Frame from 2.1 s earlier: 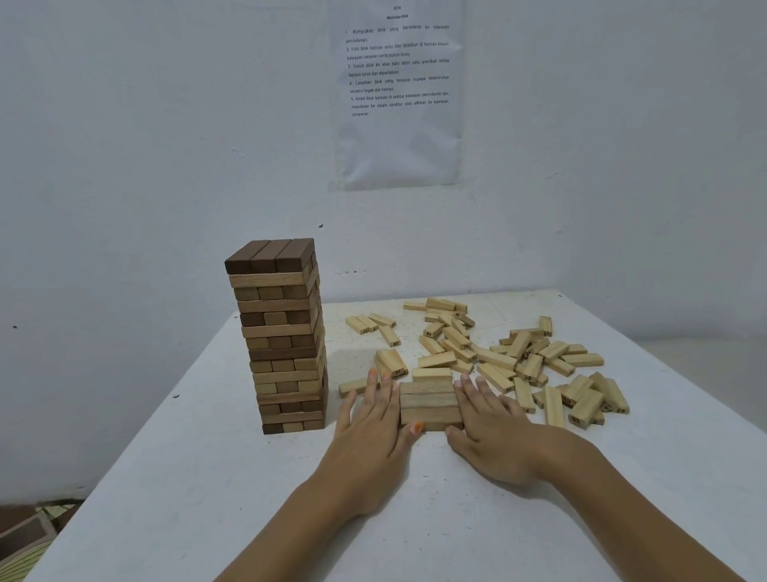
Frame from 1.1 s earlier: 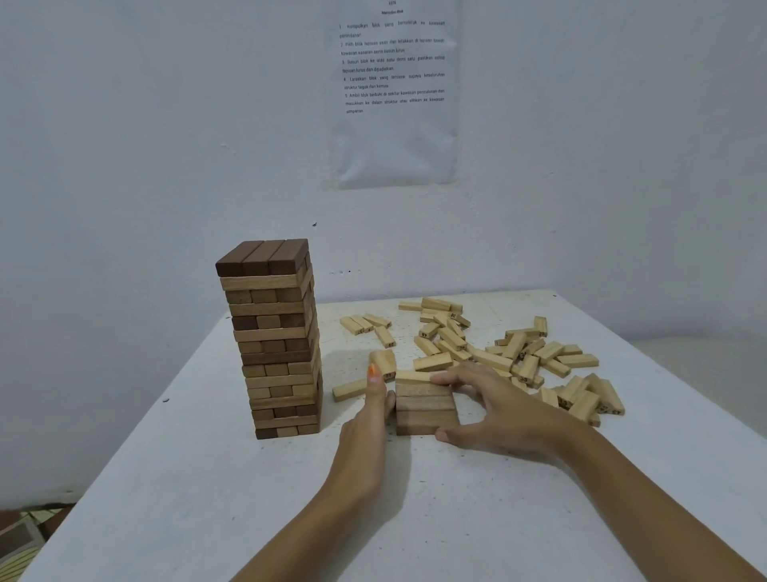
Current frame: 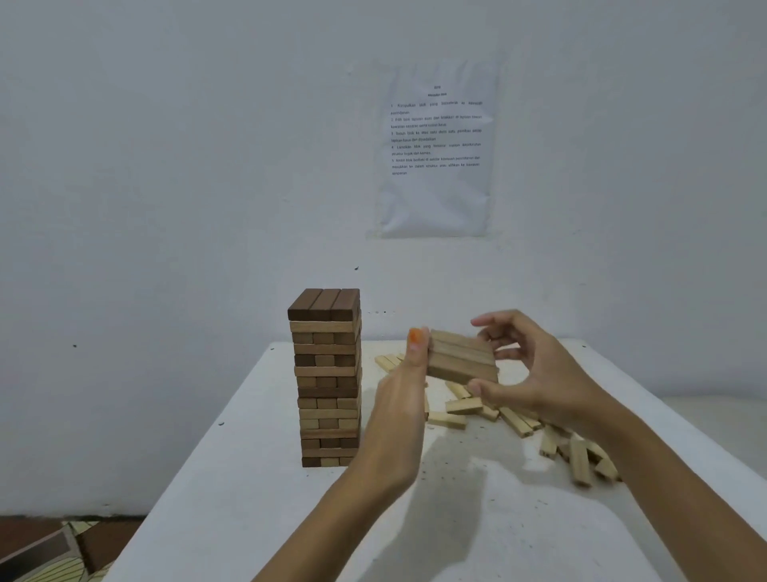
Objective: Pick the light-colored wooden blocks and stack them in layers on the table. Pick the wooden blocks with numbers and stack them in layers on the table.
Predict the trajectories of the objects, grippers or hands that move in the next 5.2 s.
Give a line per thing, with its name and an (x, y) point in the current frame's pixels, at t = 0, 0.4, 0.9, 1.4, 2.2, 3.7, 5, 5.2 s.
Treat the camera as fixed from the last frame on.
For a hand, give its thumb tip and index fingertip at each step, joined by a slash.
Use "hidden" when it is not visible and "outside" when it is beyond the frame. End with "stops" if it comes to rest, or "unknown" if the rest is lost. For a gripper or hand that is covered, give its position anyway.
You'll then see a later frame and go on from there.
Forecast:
row of three large light wooden blocks: (461, 358) (383, 271) (332, 287) (329, 290) stops
pile of small numbered wooden blocks: (515, 418) (515, 418) (515, 418) (515, 418) (515, 418) (515, 418) (553, 398) (572, 410)
left hand: (416, 337)/(458, 322) (304, 230)/(362, 223) (256, 249)/(303, 249) (255, 252)/(299, 254) (258, 261)/(301, 261) (435, 381)/(392, 364) (474, 375)/(466, 362) (498, 382)/(483, 366)
right hand: (470, 393)/(469, 326) (389, 296)/(400, 238) (336, 305)/(347, 254) (331, 306)/(341, 259) (329, 307)/(334, 269) (484, 336)/(476, 330) (488, 371)/(470, 371) (512, 378)/(492, 379)

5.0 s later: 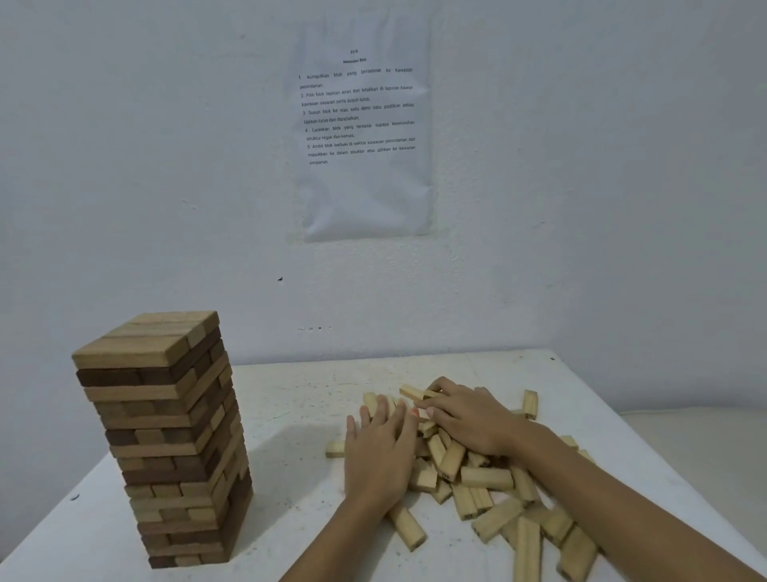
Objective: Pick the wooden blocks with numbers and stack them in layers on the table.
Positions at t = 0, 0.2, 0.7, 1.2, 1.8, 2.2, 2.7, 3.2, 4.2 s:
pile of small numbered wooden blocks: (473, 474) (495, 487) (522, 498) (542, 504) (542, 497) (573, 508) (537, 488) stops
small numbered wooden block: hidden hidden hidden hidden hidden hidden (566, 557) outside outside
left hand: (407, 412)/(403, 391) (434, 421)/(422, 397) (432, 424)/(401, 395) (518, 470)/(461, 405) (499, 428)/(473, 392) (587, 520)/(575, 483) outside/(606, 563) (544, 563)/(545, 561) outside
right hand: (427, 404)/(410, 400) (454, 414)/(435, 411) (520, 421)/(498, 404) (562, 426)/(541, 408) (570, 432)/(552, 413) (618, 491)/(596, 478) (654, 564)/(647, 544) outside/(654, 576) outside

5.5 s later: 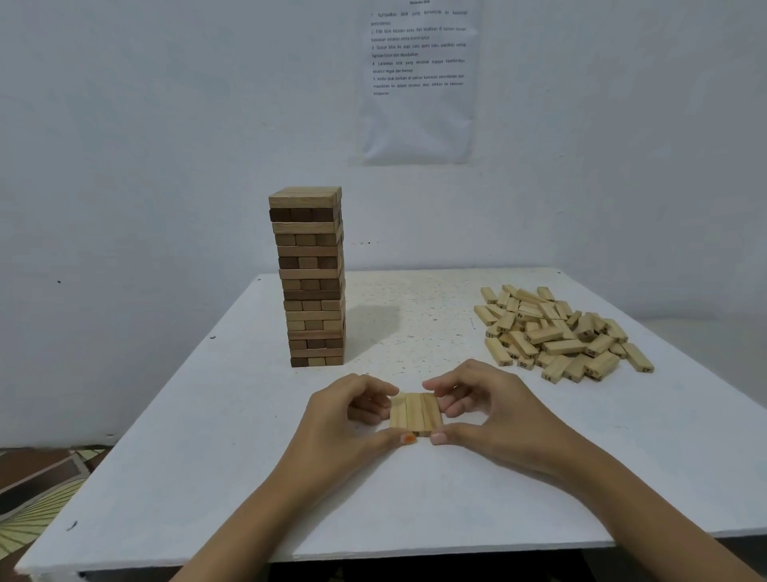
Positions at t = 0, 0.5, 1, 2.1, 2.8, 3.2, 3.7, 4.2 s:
small numbered wooden block: (399, 412) (397, 401) (394, 353) (393, 335) stops
small numbered wooden block: (415, 413) (412, 404) (406, 356) (402, 338) stops
small numbered wooden block: (431, 412) (428, 398) (421, 356) (414, 341) stops
left hand: (413, 438)/(400, 394) (417, 423)/(413, 412) (407, 370)/(410, 377) (394, 365)/(404, 364) (399, 355)/(406, 358) (421, 339)/(422, 343) (541, 315)/(539, 312) (542, 318)/(544, 300)
right hand: (430, 440)/(424, 386) (423, 427)/(423, 412) (413, 376)/(413, 370) (407, 356)/(405, 352) (407, 354)/(406, 352) (446, 310)/(440, 309) (573, 323)/(569, 322) (545, 346)/(545, 336)

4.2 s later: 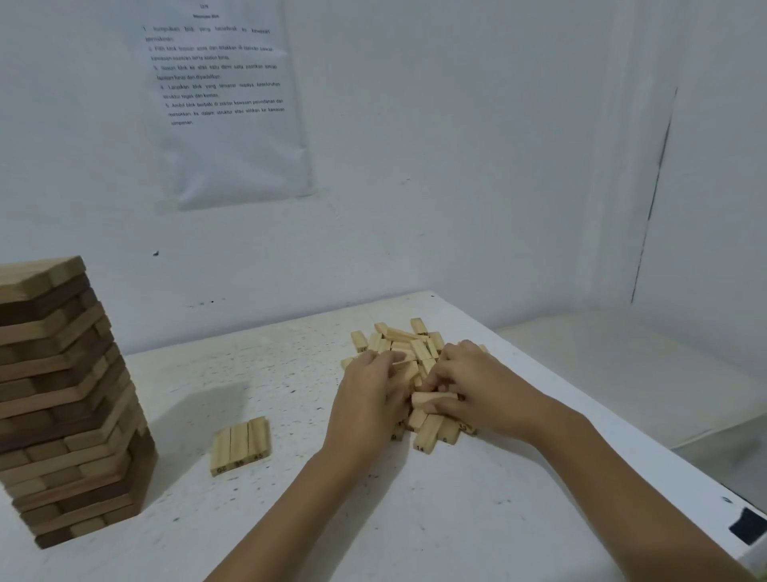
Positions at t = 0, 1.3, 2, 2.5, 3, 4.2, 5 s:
small numbered wooden block: hidden (366, 361) (249, 501) (243, 510) (246, 522) (259, 538) (267, 522)
small numbered wooden block: hidden (414, 414) (288, 487) (274, 506) (274, 501) (278, 518) (271, 502)
small numbered wooden block: (434, 400) (445, 370) (300, 424) (297, 447) (322, 451) (298, 493) (270, 484)
left hand: (406, 369)/(407, 345) (385, 357)/(391, 348) (264, 484)/(261, 468) (243, 502)/(256, 467) (246, 492)/(255, 465) (256, 545)/(276, 480) (272, 535)/(243, 467)
right hand: (416, 402)/(417, 387) (416, 401)/(428, 387) (271, 460)/(287, 459) (268, 475)/(264, 476) (274, 445)/(310, 453) (292, 544)/(277, 461) (284, 541)/(263, 446)

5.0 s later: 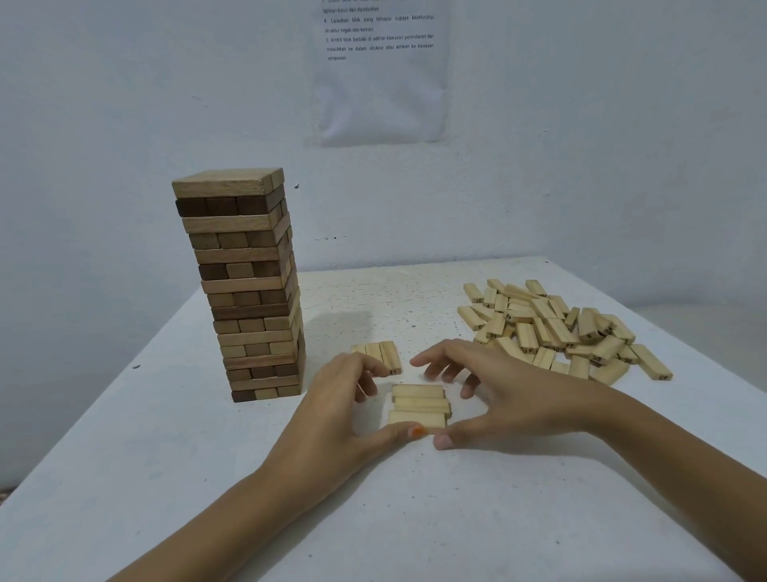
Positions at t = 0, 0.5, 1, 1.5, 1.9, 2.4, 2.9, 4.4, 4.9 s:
small numbered wooden block: (417, 421) (416, 419) (417, 422) (419, 422) (418, 415) (391, 355) (375, 362) hidden (380, 362)
small numbered wooden block: (422, 406) (418, 404) (415, 407) (417, 405) (416, 400) (391, 343) (374, 350) hidden (379, 350)
small numbered wooden block: (418, 391) (416, 389) (414, 392) (415, 390) (414, 386) (391, 333) (373, 340) hidden (378, 341)
left hand: (429, 430)/(394, 373) (409, 423)/(404, 368) (406, 411)/(391, 421) (390, 383)/(393, 348) (374, 382)/(395, 357) (341, 329)/(367, 307) (346, 318)/(373, 309) unknown
right hand: (430, 440)/(407, 361) (448, 431)/(435, 356) (442, 408)/(471, 429) (423, 435)/(414, 349) (419, 426)/(408, 362) (394, 372)/(391, 315) (380, 373)/(375, 312) (393, 374)/(402, 328) (393, 372)/(399, 331)

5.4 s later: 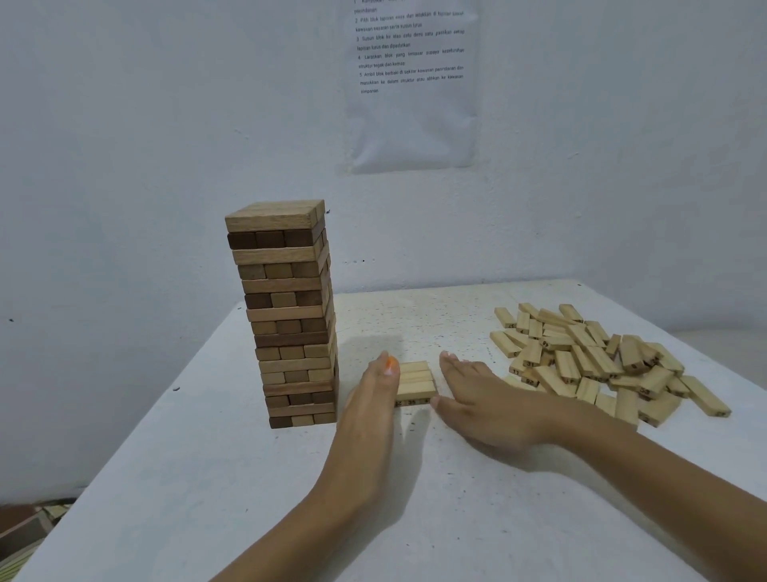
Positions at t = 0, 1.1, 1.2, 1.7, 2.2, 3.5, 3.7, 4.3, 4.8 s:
small numbered wooden block: hidden (534, 403) (533, 402) (526, 382) (515, 361) (459, 454) (459, 458) (459, 448) (462, 446)
small numbered wooden block: hidden hidden hidden hidden (594, 339) (484, 450) stops
small numbered wooden block: hidden hidden hidden (574, 386) (569, 366) (510, 412) (510, 417) (511, 430) (501, 439)
left hand: (389, 348)/(385, 329) (540, 401)/(538, 389) (540, 400)/(536, 388) (537, 386)/(543, 375) (523, 367)/(555, 358) (474, 437)/(473, 422) (464, 429)/(475, 421) (476, 482)/(465, 414) (478, 483)/(462, 412)
right hand: (433, 392)/(440, 348) (569, 391)/(521, 373) (563, 385)/(524, 378) (549, 381)/(544, 372) (580, 344)/(576, 334) (475, 423)/(469, 417) (497, 387)/(479, 404) (493, 417)/(484, 405) (507, 451)/(481, 410)

